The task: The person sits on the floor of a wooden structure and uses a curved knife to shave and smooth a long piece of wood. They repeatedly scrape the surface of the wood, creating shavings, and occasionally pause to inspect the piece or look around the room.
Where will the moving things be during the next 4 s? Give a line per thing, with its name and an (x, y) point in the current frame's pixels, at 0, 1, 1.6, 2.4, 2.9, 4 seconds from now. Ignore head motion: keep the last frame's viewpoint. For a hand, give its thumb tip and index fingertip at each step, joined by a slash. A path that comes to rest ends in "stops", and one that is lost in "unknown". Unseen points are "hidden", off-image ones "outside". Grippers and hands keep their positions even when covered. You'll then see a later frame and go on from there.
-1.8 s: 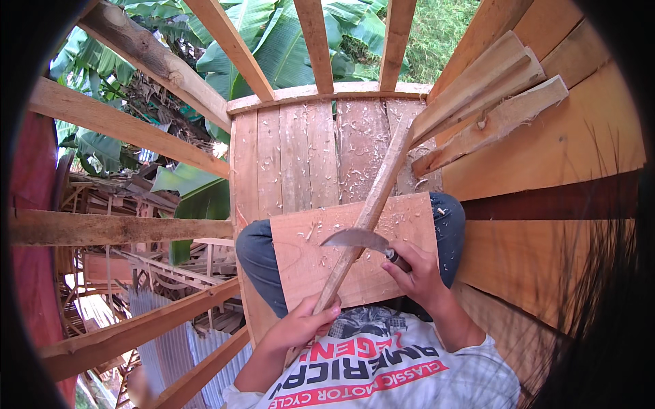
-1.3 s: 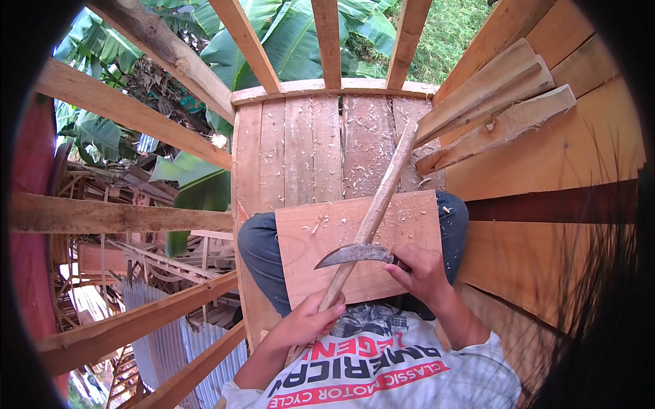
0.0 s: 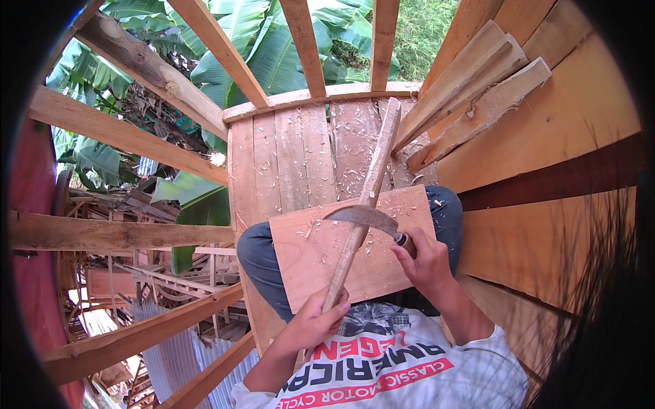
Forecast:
curved knife: (379, 220) (380, 263) (426, 196) (386, 242) (393, 232) (380, 219)
long tapered piece of wood: (360, 225) (377, 227) (355, 225) (373, 226) (378, 226) (362, 206)
left hand: (347, 304)/(342, 310) (351, 326)/(344, 327) (337, 330)/(332, 330) (350, 326)/(345, 328) (356, 329)/(348, 333) (347, 298)/(343, 300)
right hand: (393, 247)/(409, 238) (410, 256)/(420, 242) (416, 233)/(426, 220) (395, 259)/(407, 250) (393, 265)/(406, 253) (395, 234)/(403, 223)

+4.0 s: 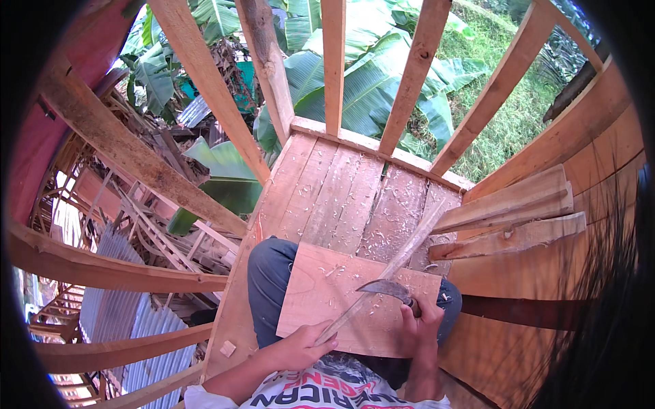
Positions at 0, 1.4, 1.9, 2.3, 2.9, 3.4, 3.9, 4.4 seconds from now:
curved knife: (394, 289) (445, 265) (391, 308) (441, 280) (425, 292) (386, 316) (417, 300) (384, 321)
long tapered piece of wood: (388, 272) (392, 285) (394, 288) (387, 288) (389, 290) (396, 285) (392, 295) (387, 289)
left hand: (336, 343)/(330, 343) (335, 352)/(330, 352) (338, 352)/(332, 350) (332, 353)/(327, 349) (330, 353)/(324, 348) (339, 347)/(330, 333) (337, 357)/(320, 344) (336, 353)/(321, 343)
right hand: (401, 307)/(411, 301) (414, 305)/(426, 305) (399, 325)/(413, 319) (424, 309)/(432, 306) (427, 309)/(435, 313) (383, 329)/(394, 328) (422, 308)/(433, 321) (383, 330)/(405, 334)

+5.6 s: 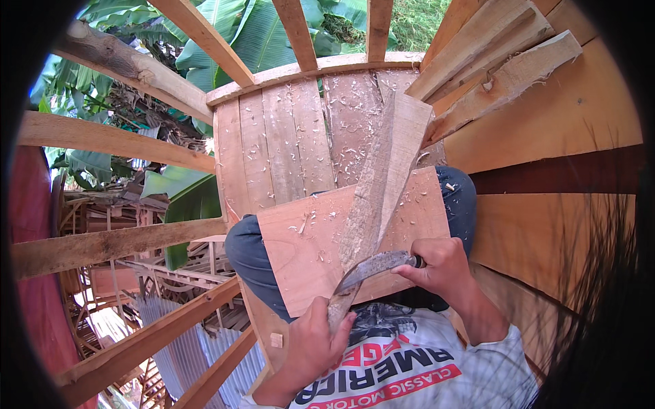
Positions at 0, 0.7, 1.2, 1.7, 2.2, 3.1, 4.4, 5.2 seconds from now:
curved knife: (384, 262) (384, 253) (378, 260) (388, 257) (449, 149) (382, 246) (401, 241) (412, 232)
long tapered piece of wood: (370, 213) (364, 214) (362, 215) (359, 217) (373, 226) (373, 203) (324, 207) (329, 211)
left hand: (352, 315)/(330, 309) (353, 316)/(331, 311) (351, 318)/(330, 311) (348, 322)/(331, 315) (351, 329)/(335, 319) (345, 314)/(328, 310) (303, 297)/(279, 276) (303, 287)/(287, 274)
right hand: (397, 265)/(426, 257) (400, 251)/(430, 244) (389, 269)/(418, 260) (407, 255)/(434, 248) (441, 177)/(460, 193) (398, 241)/(430, 237) (415, 281)/(428, 259) (429, 269)/(437, 256)

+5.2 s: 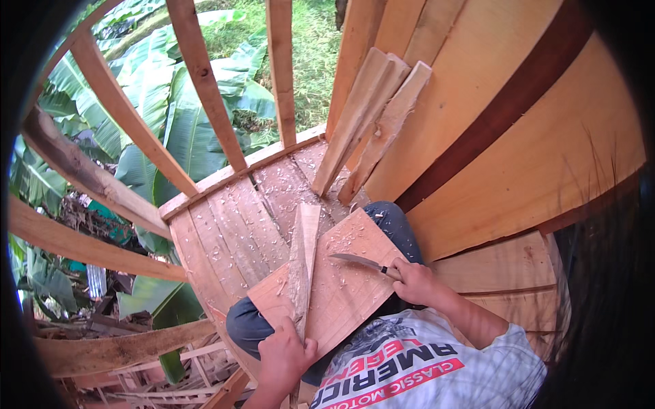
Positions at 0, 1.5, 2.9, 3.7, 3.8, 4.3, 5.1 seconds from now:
curved knife: (368, 263) (350, 245) (315, 225) (327, 247) (330, 263) (341, 227) (344, 216)
long tapered piece of wood: (300, 273) (326, 249) (294, 248) (304, 241) (307, 240) (317, 243) (318, 241)
left hand: (307, 339)/(289, 335) (319, 347)/(312, 323) (317, 351)/(303, 330) (320, 347)/(309, 326) (322, 347)/(310, 325) (328, 350)/(316, 329) (330, 349)/(314, 331)
right hand: (395, 281)/(396, 270) (374, 253)/(395, 246) (321, 238)/(351, 227) (338, 260)/(364, 243) (339, 270)/(370, 250) (346, 245)/(379, 230) (345, 242)/(377, 225)

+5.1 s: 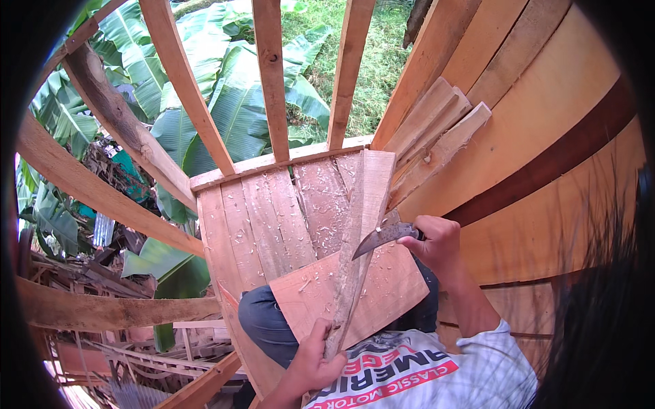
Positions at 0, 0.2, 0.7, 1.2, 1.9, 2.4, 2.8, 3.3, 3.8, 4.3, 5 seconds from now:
curved knife: (389, 233) (383, 248) (384, 243) (378, 277) (382, 285) (415, 218) (425, 200) (389, 272) (395, 249) (395, 249) (394, 262)
right hand: (385, 257)/(416, 249) (383, 271)/(411, 259) (387, 262)/(416, 254) (409, 300)/(400, 290) (411, 292)/(401, 288) (424, 267)/(423, 262) (421, 271)/(421, 263) (413, 310)/(405, 299) (418, 293)/(410, 285) (414, 306)/(405, 298) (418, 288)/(413, 280)

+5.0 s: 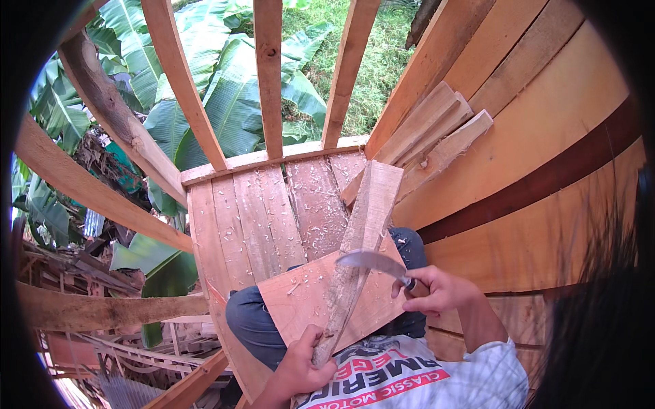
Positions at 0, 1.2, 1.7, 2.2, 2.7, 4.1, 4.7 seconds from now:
curved knife: (385, 264) (383, 282) (379, 281) (393, 234) (370, 260) (379, 262) (374, 252)
long tapered piece of wood: (355, 260) (356, 257) (354, 255) (345, 256) (339, 255) stops
left hand: (335, 357)/(325, 334) (335, 356)/(326, 331) (334, 355)/(325, 331) (328, 356)/(320, 330) (328, 352)/(321, 327) (351, 370)/(333, 348) (345, 354)/(327, 334)
right hand: (410, 291)/(404, 282) (414, 296)/(401, 278) (408, 297)/(395, 284) (409, 282)/(397, 268) (396, 290)/(384, 279) (406, 294)/(389, 276) (382, 276)/(390, 277)

